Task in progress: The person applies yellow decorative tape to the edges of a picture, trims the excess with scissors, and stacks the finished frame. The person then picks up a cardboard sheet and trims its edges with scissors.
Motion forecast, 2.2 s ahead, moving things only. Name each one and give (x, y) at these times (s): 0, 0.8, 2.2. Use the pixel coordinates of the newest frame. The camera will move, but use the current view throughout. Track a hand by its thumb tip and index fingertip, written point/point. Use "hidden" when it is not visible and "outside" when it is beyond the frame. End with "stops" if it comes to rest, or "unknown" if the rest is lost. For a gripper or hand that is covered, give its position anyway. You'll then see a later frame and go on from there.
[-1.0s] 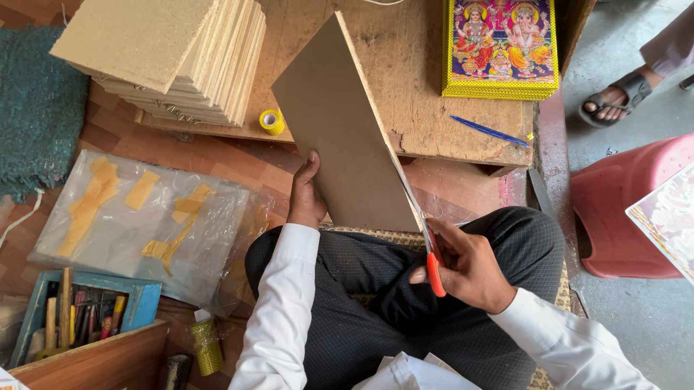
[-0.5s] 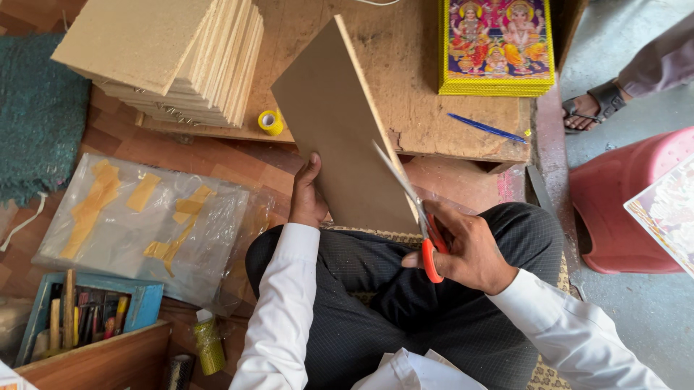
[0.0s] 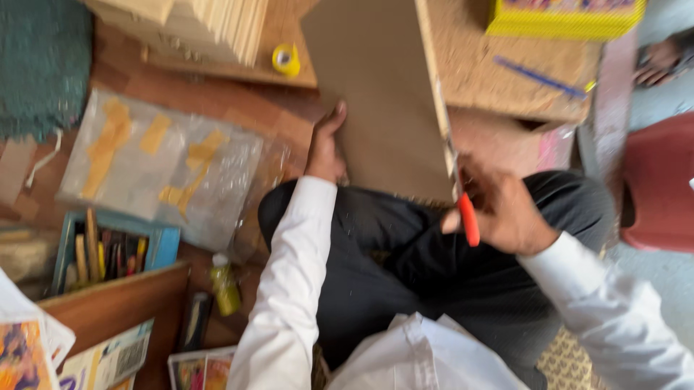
orange-handled scissors: (455, 171) (460, 135) (453, 93)
left hand: (339, 105)/(354, 99) (341, 103)/(352, 99) (353, 107)/(361, 104)
right hand: (441, 224)/(452, 165) (437, 189)/(445, 142) (428, 139)/(433, 106)

